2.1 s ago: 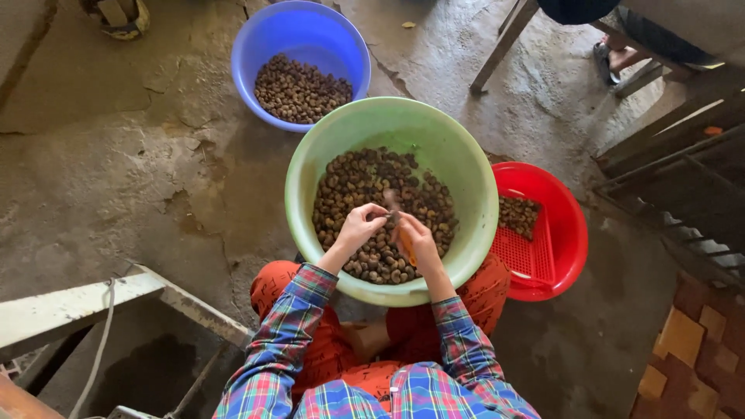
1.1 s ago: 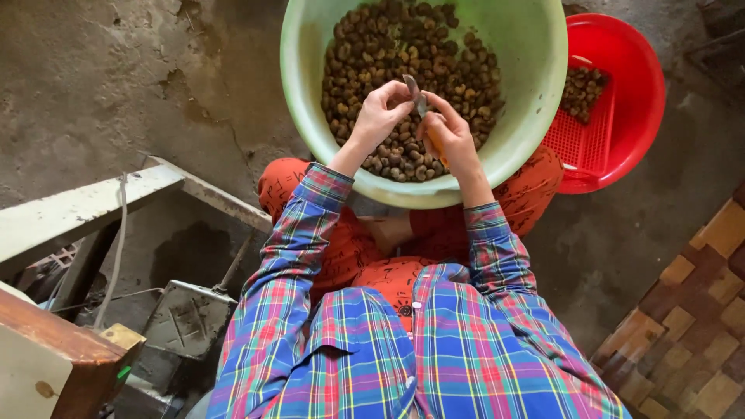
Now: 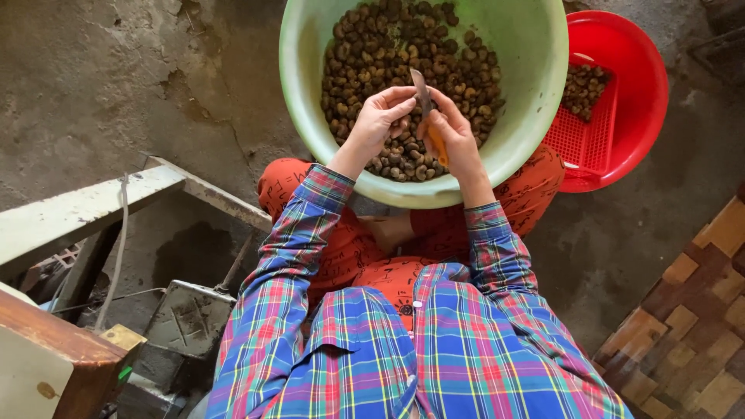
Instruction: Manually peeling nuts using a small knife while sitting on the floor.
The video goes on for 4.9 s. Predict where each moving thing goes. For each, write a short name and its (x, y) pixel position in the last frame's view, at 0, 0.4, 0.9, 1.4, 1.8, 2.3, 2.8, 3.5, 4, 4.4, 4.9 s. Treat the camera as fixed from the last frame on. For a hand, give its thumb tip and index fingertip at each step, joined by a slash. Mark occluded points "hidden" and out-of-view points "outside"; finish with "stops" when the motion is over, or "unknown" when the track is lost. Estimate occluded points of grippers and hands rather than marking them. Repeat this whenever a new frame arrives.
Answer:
small knife with orange handle: (428, 116) (443, 107) (518, 91) (465, 105) (428, 116) (439, 108) (432, 113) (437, 111) (441, 102) (448, 101) (441, 106)
right hand: (441, 109)/(431, 89) (450, 102)/(437, 89) (509, 91)/(518, 79) (473, 95)/(464, 78) (438, 105)/(431, 81) (446, 102)/(434, 85) (439, 106)/(430, 85) (449, 103)/(438, 86) stops

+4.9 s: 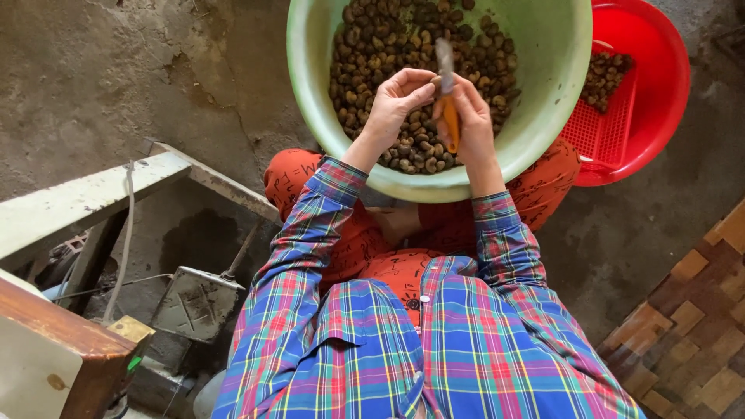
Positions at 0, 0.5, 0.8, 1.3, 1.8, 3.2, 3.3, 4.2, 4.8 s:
small knife with orange handle: (447, 95) (442, 95) (447, 93) (461, 86) (624, 85) (447, 98) (445, 97) (462, 90) (451, 98)
left hand: (430, 89)/(433, 76) (426, 88)/(428, 76) (425, 85)/(427, 75) (434, 91)/(438, 87) (415, 122)/(416, 117) (431, 83)/(432, 62) (431, 80)/(432, 62) (431, 83)/(437, 65) (432, 87)/(432, 59)
right hand: (458, 88)/(444, 72) (453, 89)/(439, 71) (455, 87)/(440, 70) (448, 88)/(445, 85) (591, 94)/(612, 71) (452, 92)/(444, 70) (452, 92)/(446, 69) (470, 84)/(455, 67) (459, 94)/(451, 72)

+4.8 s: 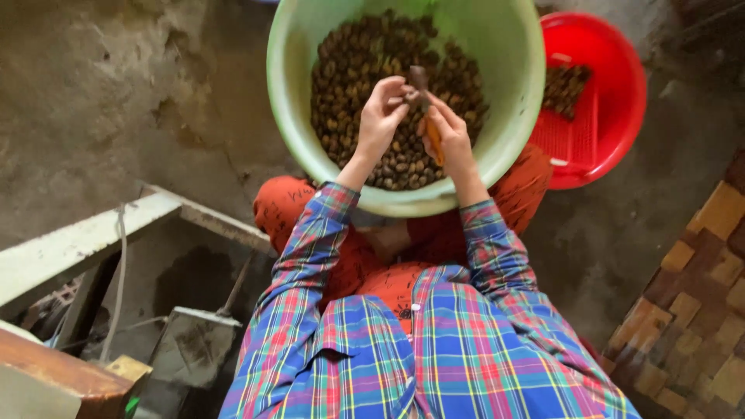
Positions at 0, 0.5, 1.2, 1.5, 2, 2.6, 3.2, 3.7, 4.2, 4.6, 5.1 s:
small knife with orange handle: (427, 114) (431, 112) (423, 113) (423, 113) (427, 111) (424, 111) (434, 99) (549, 85) (450, 75) (414, 100) (408, 102)
left hand: (408, 105)/(405, 80) (410, 105)/(403, 74) (407, 100)/(403, 76) (409, 103)/(403, 75) (412, 106)/(400, 66) (414, 108)/(397, 63) (418, 101)/(406, 64) (399, 124)/(407, 105) (386, 132)/(390, 122) (391, 92)/(390, 70) (395, 95)/(396, 82)
right hand: (434, 109)/(424, 90) (439, 104)/(425, 89) (430, 107)/(419, 91) (429, 108)/(421, 85) (432, 103)/(423, 88) (431, 105)/(425, 91) (435, 96)/(427, 91) (530, 83)/(542, 71) (439, 76)/(429, 65) (419, 91)/(405, 75) (412, 93)/(399, 78)

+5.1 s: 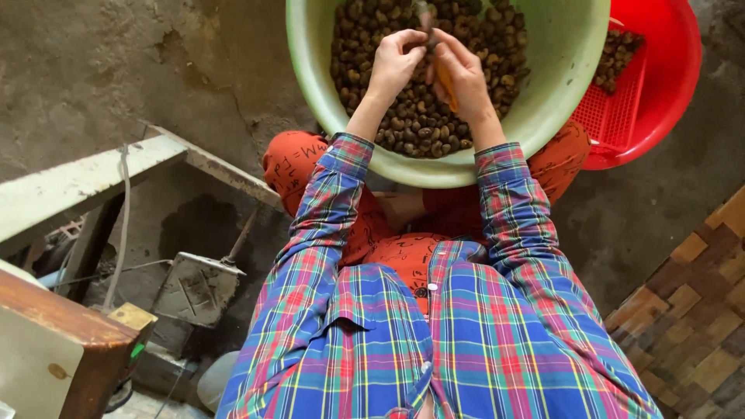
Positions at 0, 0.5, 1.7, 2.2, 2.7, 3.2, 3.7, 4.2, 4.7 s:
small knife with orange handle: (436, 58) (442, 63) (438, 58) (442, 60) (445, 57) (450, 52) (450, 52) (447, 53) (440, 60)
left hand: (421, 49)/(424, 35) (420, 45)/(422, 33) (425, 40)/(428, 23) (427, 38)/(430, 20) (429, 38)/(432, 20) (430, 39)/(434, 21) (423, 36)/(426, 19) (427, 38)/(430, 18) (422, 38)/(429, 26)
right hand: (443, 48)/(430, 29) (448, 48)/(437, 28) (441, 51)/(436, 26) (449, 48)/(438, 23) (454, 46)/(442, 23) (460, 42)/(447, 25) (455, 44)/(442, 26) (453, 45)/(437, 25) (450, 48)/(439, 23)

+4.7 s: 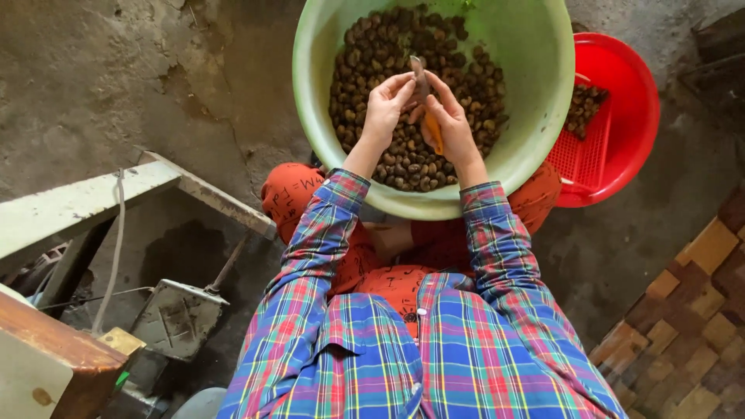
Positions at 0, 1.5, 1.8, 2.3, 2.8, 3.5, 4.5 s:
small knife with orange handle: (427, 106) (639, 103) (560, 81) (438, 105) (426, 108) hidden (445, 101)
brown cashew nut: hidden hidden hidden (401, 87) (419, 77) (418, 85) (429, 82)
left hand: (410, 87)/(417, 77) (376, 85)/(386, 89) (400, 107)/(407, 103) (392, 74)/(405, 74) (412, 89)/(416, 72) (413, 90)/(415, 73) (423, 93)/(422, 69)
right hand: (436, 97)/(426, 75) (626, 94)/(645, 85) (549, 81)/(558, 67) (445, 97)/(428, 83) (432, 101)/(425, 81) (427, 107)/(427, 83) (451, 94)/(440, 80)

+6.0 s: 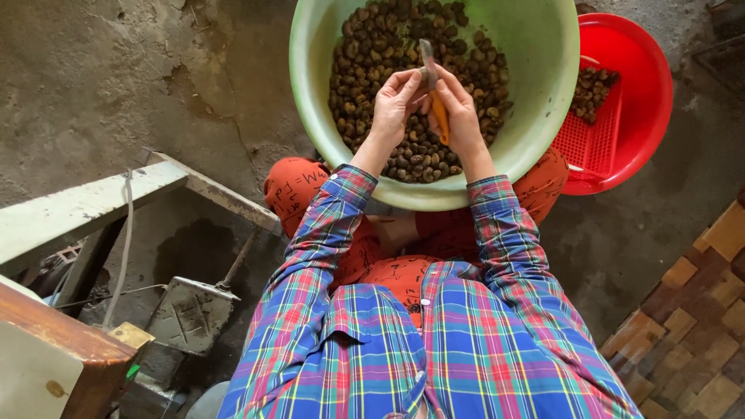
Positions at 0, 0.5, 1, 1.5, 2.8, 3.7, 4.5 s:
small knife with orange handle: (434, 92) (444, 85) (439, 91) (633, 75) (465, 75) (425, 97) (442, 86)
brown cashew nut: (424, 74) (423, 74) (429, 78) (625, 68) hidden hidden hidden
brown cashew nut: hidden hidden hidden hidden (438, 77) (414, 77) (422, 72)
left hand: (415, 78)/(419, 75) (412, 78)/(415, 68) (422, 80)/(421, 78) (394, 78)/(402, 56) (430, 85)/(433, 69) (410, 89)/(411, 49) (411, 73)/(420, 64)
right hand: (443, 83)/(431, 65) (449, 78)/(435, 65) (439, 83)/(429, 75) (604, 69)/(629, 57) (446, 75)/(446, 73) (430, 89)/(423, 65) (443, 79)/(432, 63)

